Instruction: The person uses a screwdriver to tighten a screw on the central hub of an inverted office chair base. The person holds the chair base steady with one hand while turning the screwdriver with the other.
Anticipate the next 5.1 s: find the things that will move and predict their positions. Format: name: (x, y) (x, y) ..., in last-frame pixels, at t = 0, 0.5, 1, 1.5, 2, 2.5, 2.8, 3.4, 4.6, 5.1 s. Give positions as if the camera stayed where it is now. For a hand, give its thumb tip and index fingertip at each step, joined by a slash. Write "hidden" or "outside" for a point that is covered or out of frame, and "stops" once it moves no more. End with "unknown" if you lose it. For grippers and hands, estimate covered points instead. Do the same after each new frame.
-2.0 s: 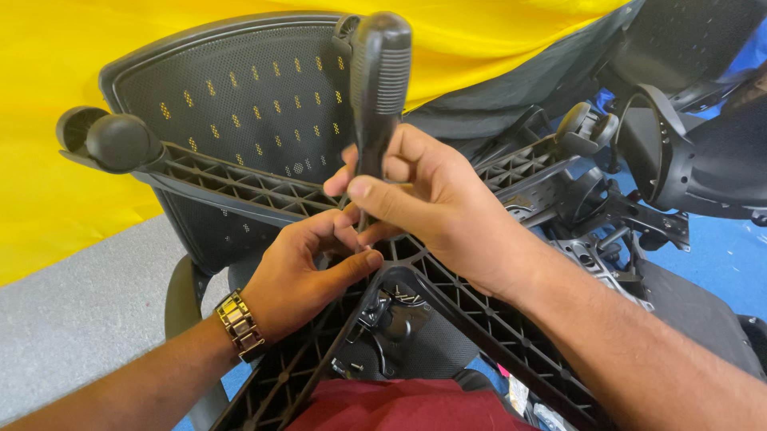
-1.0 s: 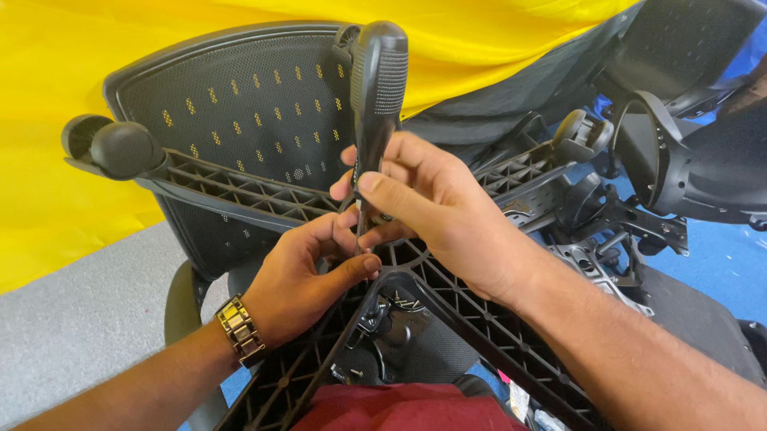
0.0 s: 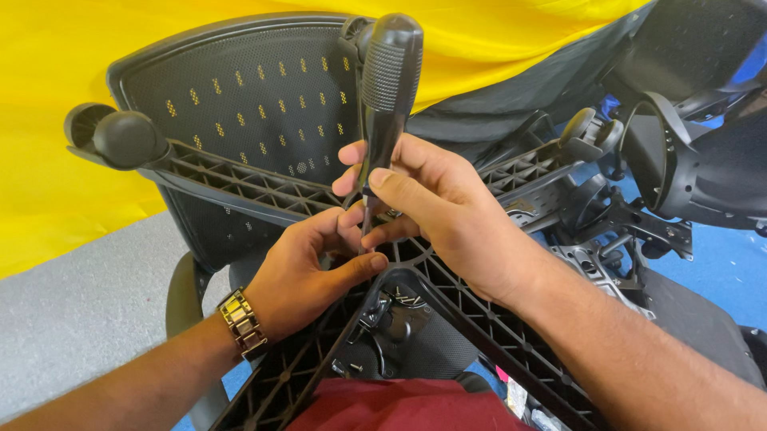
black-handled screwdriver: (383, 126) (384, 131) (389, 136) (390, 136) (389, 133) (403, 139) (386, 132) (388, 140) (367, 130) (389, 137)
right hand: (379, 176)/(346, 162) (375, 176)/(348, 166) (368, 183)/(352, 173) (375, 184)/(344, 168) (376, 181)/(343, 162) (384, 190)/(364, 176) (387, 187)/(352, 158) (370, 191)/(358, 162) (380, 192)/(351, 168) (369, 194)/(351, 168)

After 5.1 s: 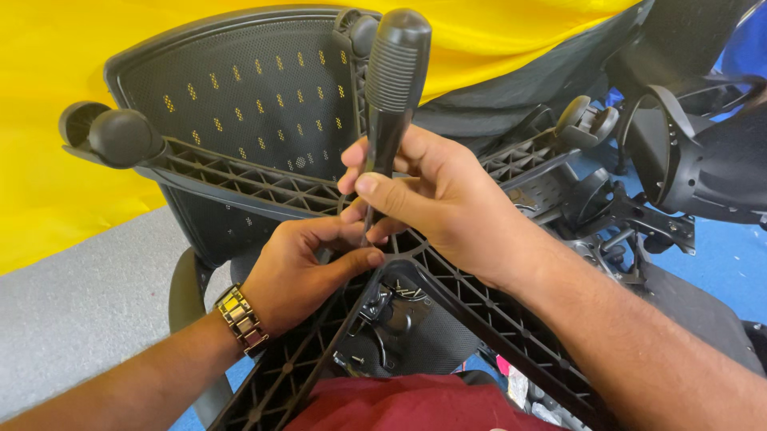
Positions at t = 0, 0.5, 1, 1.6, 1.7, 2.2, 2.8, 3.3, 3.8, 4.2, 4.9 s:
black-handled screwdriver: (386, 126) (385, 125) (373, 124) (372, 122) (369, 123) (373, 123) (376, 131) (392, 139) (372, 145) (368, 154) (383, 156)
left hand: (375, 261)/(373, 254) (376, 263)/(358, 254) (375, 259)/(367, 259) (370, 253)/(370, 256) (371, 257)/(371, 257) (371, 254)/(377, 243) (374, 259)/(376, 252) (374, 262)/(364, 255) (379, 275)/(361, 259) (385, 280)/(372, 256) (394, 255)/(380, 201)
right hand: (365, 183)/(347, 157) (363, 177)/(344, 161) (362, 185)/(350, 162) (379, 173)/(347, 151) (375, 181)/(352, 154) (375, 168)/(349, 148) (358, 189)/(378, 170) (362, 185)/(352, 165) (358, 191)/(349, 169) (371, 196)/(345, 178) (369, 201)/(345, 166)

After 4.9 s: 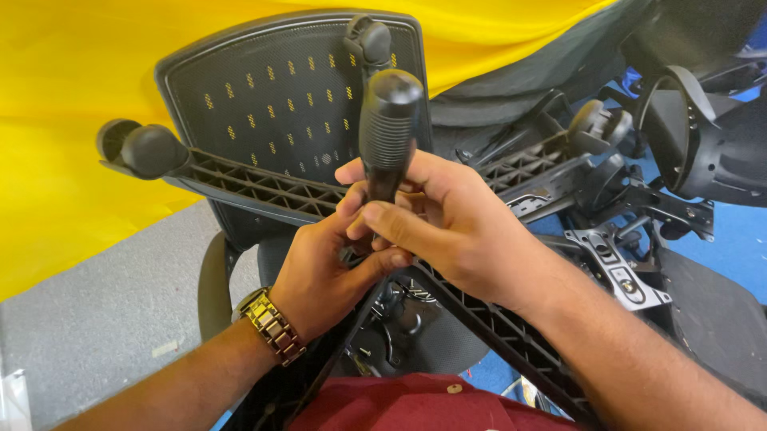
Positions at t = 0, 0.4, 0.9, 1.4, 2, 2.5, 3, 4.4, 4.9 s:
black-handled screwdriver: (386, 165) (380, 166) (372, 156) (364, 155) (377, 155) (380, 152) (388, 148) (404, 130) (397, 127)
black five-legged chair base: (386, 226) (382, 226) (380, 227) (382, 223) (380, 227) (381, 226) (381, 225) (384, 198) (383, 204)
left hand: (401, 261)/(386, 208) (398, 261)/(379, 186) (394, 262)/(380, 225) (387, 259)/(375, 249) (386, 265)/(371, 253) (382, 261)/(370, 253) (376, 256)/(374, 243) (361, 239)/(369, 237) (370, 242)/(378, 241)
right hand: (373, 215)/(348, 180) (361, 219)/(348, 198) (368, 213)/(342, 183) (368, 210)/(352, 183) (364, 209)/(354, 183) (375, 203)/(355, 169) (369, 200)/(349, 178) (383, 166)/(369, 147) (378, 167)/(364, 154)

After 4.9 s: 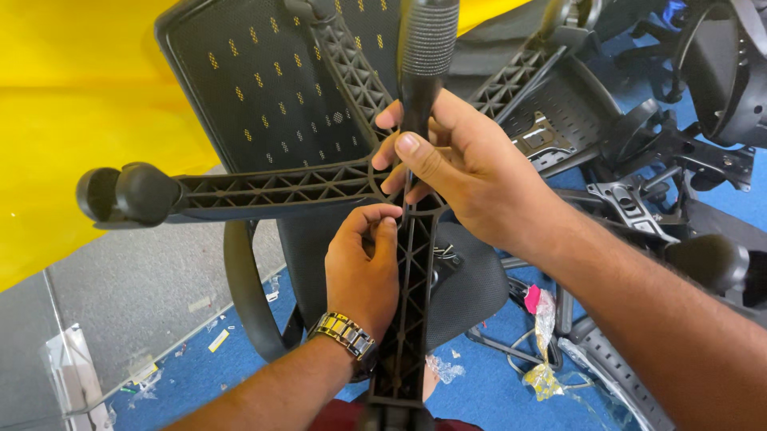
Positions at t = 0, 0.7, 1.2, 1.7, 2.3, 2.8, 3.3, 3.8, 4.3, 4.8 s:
black-handled screwdriver: (419, 93) (422, 115) (441, 123) (429, 128) (416, 139) (443, 130) (448, 136) (436, 140) (428, 140) (422, 142)
black five-legged chair base: (404, 177) (387, 177) (387, 195) (393, 195) (383, 199) (385, 200) (388, 203) stops
black twin-wheel caster: (709, 263) (671, 147) (668, 154) (681, 133) stops
left hand: (391, 217)/(398, 216) (420, 240)/(408, 231) (434, 246)/(417, 237) (438, 254)/(427, 241) (430, 259)/(432, 243) (431, 263)/(430, 246) (435, 262)/(428, 248) (439, 262)/(432, 257) (441, 263)/(432, 257) (438, 261)/(432, 265)
right hand: (402, 139)/(385, 125) (410, 164)/(398, 157) (417, 168)/(408, 164) (404, 175)/(403, 163) (401, 199)/(402, 177) (435, 180)/(406, 163) (431, 191)/(409, 175) (440, 188)/(405, 172) (433, 192)/(403, 160) (425, 186)/(396, 161)

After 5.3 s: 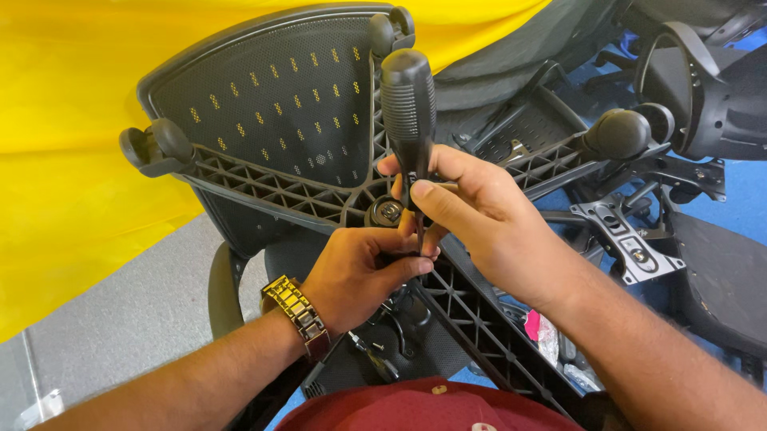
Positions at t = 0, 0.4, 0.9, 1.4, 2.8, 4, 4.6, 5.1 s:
black twin-wheel caster: (630, 132) (630, 132) (630, 132) (630, 132) (657, 115) (633, 119) (621, 116) (620, 115)
right hand: (419, 189)/(388, 174) (412, 197)/(386, 177) (401, 203)/(386, 181) (410, 207)/(403, 194) (558, 176)/(559, 144) (588, 172)/(627, 117) (609, 133)/(645, 92) (625, 108)/(619, 88)

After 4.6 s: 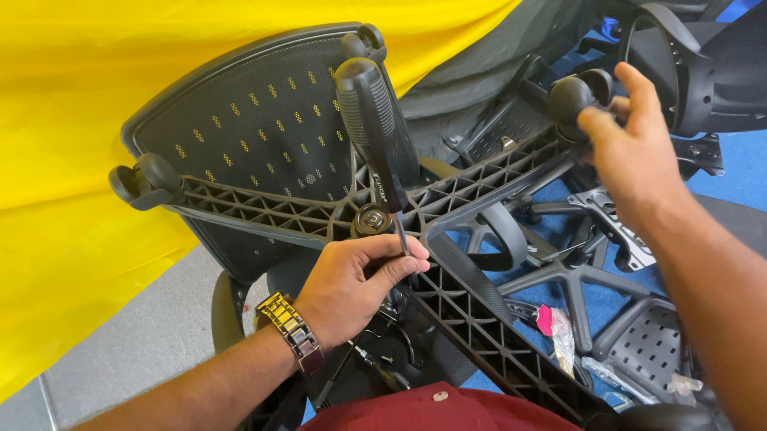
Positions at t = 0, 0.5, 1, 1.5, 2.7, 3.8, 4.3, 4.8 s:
black-handled screwdriver: (380, 163) (378, 161) (376, 163) (374, 162) (380, 159) (398, 161) (392, 152) (391, 149)
black twin-wheel caster: (580, 99) (579, 99) (597, 100) (577, 115) stops
left hand: (416, 262)/(421, 259) (413, 257)/(420, 256) (413, 259)/(420, 256) (412, 258)/(419, 256) (413, 266)/(424, 252) (404, 251)/(407, 244) (399, 245)/(404, 238) (404, 259)/(409, 254)
right hand: (587, 117)/(620, 73) (602, 92)/(595, 72) (596, 112)/(613, 67) (707, 93)/(657, 149) (395, 199)/(387, 207) (391, 206)/(377, 183) (393, 194)/(372, 177) (387, 190)/(362, 165)

